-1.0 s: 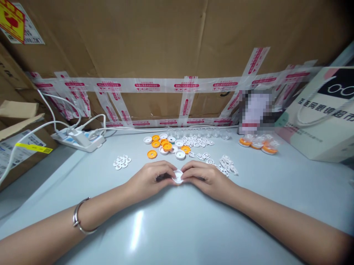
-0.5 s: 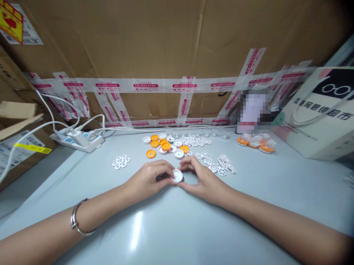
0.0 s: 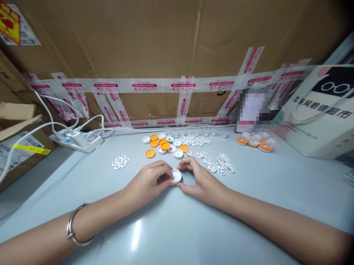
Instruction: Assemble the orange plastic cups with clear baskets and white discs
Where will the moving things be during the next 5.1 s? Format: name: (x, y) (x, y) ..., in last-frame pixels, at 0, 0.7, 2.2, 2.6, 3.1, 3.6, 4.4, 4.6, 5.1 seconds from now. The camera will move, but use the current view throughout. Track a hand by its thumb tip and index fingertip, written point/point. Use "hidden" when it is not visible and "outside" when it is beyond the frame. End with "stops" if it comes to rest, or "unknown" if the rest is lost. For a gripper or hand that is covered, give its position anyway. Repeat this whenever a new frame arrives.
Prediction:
white basket stem: (221, 158) (221, 158) (221, 158) (221, 158) (221, 158) (219, 157) (216, 155) (215, 155) (213, 145)
left hand: (173, 181)/(175, 180) (175, 180)/(172, 182) (173, 183)/(174, 169) (173, 183)/(174, 170) (171, 179)/(170, 165) (159, 164)/(162, 166) stops
right hand: (179, 184)/(180, 168) (180, 184)/(180, 168) (178, 186)/(179, 167) (178, 183)/(179, 166) (182, 177)/(181, 163) (211, 140)/(211, 143) (215, 159)/(215, 156) (213, 156)/(215, 154) (214, 142)/(217, 144)

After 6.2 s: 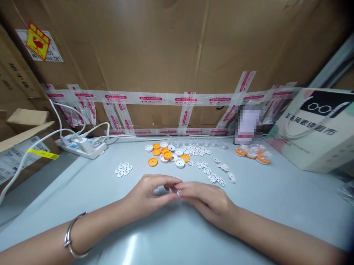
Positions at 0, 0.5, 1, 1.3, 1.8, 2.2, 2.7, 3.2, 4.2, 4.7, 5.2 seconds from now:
white basket stem: (178, 192) (173, 175) (165, 164) (167, 165) (166, 165) (166, 165) (166, 166) (165, 165) (168, 169) (166, 175) (171, 173)
white perforated basket flap: hidden hidden hidden hidden hidden (188, 154) (192, 156) (180, 158) (170, 168) (171, 170) (173, 173)
left hand: (177, 196)/(183, 185) (171, 180)/(176, 172) (166, 168)/(165, 159) (167, 169)/(166, 160) (166, 169)/(166, 159) (166, 169)/(167, 160) (166, 170)/(166, 160) (165, 169)/(168, 162) (165, 174)/(172, 165) (167, 178)/(173, 170) (167, 177)/(174, 169)
right hand: (189, 197)/(177, 194) (198, 168)/(194, 163) (196, 154)/(190, 150) (198, 156)/(195, 156) (189, 154)/(184, 151) (188, 155)/(187, 155) (195, 160)/(192, 156) (182, 159)/(181, 157) (170, 167)/(169, 168) (167, 173)/(173, 172) (171, 172)/(172, 167)

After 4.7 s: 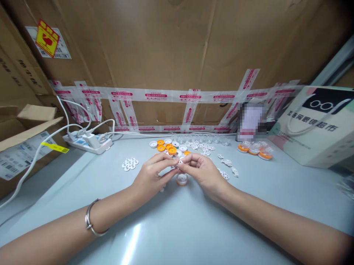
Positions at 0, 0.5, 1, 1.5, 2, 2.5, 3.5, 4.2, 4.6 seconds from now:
white basket stem: (175, 166) (180, 165) (174, 157) (173, 157) (176, 160) (178, 164) (179, 165) (181, 165) (182, 164)
white perforated basket flap: (180, 163) (181, 165) (174, 157) (173, 157) (176, 161) (178, 164) hidden (181, 165) (182, 164)
white perforated basket flap: hidden hidden (206, 152) (206, 147) (184, 159) (184, 161) (180, 165) (182, 165) (183, 164)
left hand: (176, 170)/(182, 163) (175, 170)/(182, 162) (172, 162)/(173, 155) (173, 160)/(175, 161) (174, 160)/(176, 163) (176, 162)/(176, 167) (178, 165)/(178, 168) (179, 165)/(180, 167) (180, 164)/(178, 164)
right hand: (176, 165)/(181, 165) (180, 164)/(180, 161) (207, 151)/(211, 152) (204, 144)/(208, 144) (188, 161)/(185, 158) (183, 165)/(180, 156) (183, 171)/(179, 166) (182, 168)/(179, 164) (183, 165)/(182, 164)

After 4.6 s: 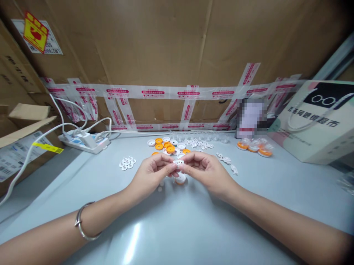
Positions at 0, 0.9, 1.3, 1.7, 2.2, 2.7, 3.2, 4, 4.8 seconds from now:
white basket stem: (179, 163) (182, 166) (180, 170) (179, 171) (180, 171) (180, 171) (181, 173) (181, 169) (180, 165)
white perforated basket flap: (179, 163) (182, 165) (180, 169) (179, 170) (180, 170) (180, 170) (181, 173) (181, 169) hidden
clear plastic cup: hidden hidden hidden hidden hidden hidden (171, 137) (173, 125) (180, 164)
left hand: (176, 164)/(176, 163) (184, 181)/(179, 172) (184, 181)/(179, 172) (184, 181)/(181, 171) (184, 181)/(183, 171) (183, 182)/(182, 172) (170, 141)/(170, 137) (176, 129)/(175, 118) (182, 170)/(184, 160)
right hand: (179, 165)/(179, 163) (183, 169)/(178, 164) (180, 171)/(178, 170) (181, 173)/(179, 173) (181, 173)/(179, 173) (182, 174)/(179, 162) (185, 187)/(183, 168) (183, 179)/(184, 172) (181, 176)/(184, 173)

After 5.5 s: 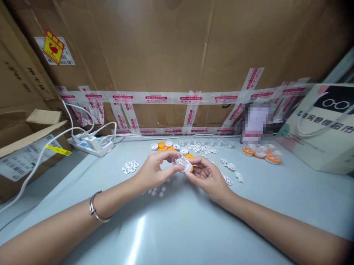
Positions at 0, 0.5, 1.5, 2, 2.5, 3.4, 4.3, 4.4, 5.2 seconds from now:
orange cap with white inside: (187, 166) (187, 171) (186, 163) (186, 165) (185, 165) (183, 159) (182, 161) (182, 161) (179, 159)
clear plastic cup: (179, 162) (177, 168) (184, 155) (185, 157) (184, 156) (180, 152) stops
left hand: (182, 167)/(182, 157) (184, 168)/(177, 169) (186, 167)/(185, 160) (187, 166)/(189, 161) (186, 165)/(191, 159) (184, 160)/(185, 156) stops
right hand: (186, 174)/(189, 164) (186, 179)/(187, 170) (188, 169)/(189, 159) (189, 168)/(189, 159) (189, 167)/(188, 157) unknown

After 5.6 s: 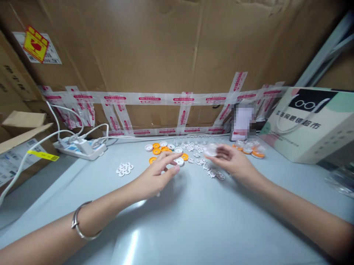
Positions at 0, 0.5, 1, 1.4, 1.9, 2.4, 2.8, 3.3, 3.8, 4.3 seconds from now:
orange cap with white inside: (211, 154) (253, 155) (251, 156) (250, 155) stops
clear plastic cup: (211, 149) (253, 150) (252, 151) (251, 150) stops
small white round insert: hidden hidden hidden hidden hidden (126, 156) (129, 162) (180, 173) (183, 176) (183, 175)
left hand: (180, 166)/(184, 155) (175, 163)/(181, 161) (160, 146)/(163, 145) (155, 140)/(158, 145) (156, 161)/(156, 157) (134, 161)/(136, 159) (132, 165)/(131, 168) (179, 171)/(181, 175) (178, 168)/(179, 165) (156, 164)/(157, 156)
right hand: (208, 159)/(212, 150) (252, 158)/(256, 153) (247, 156)/(259, 152) (224, 156)/(224, 157) (199, 171)/(197, 172) (200, 174)/(196, 174) (200, 174)/(196, 175) (192, 174)/(190, 172) (186, 179)/(185, 175) (184, 178)/(182, 175)

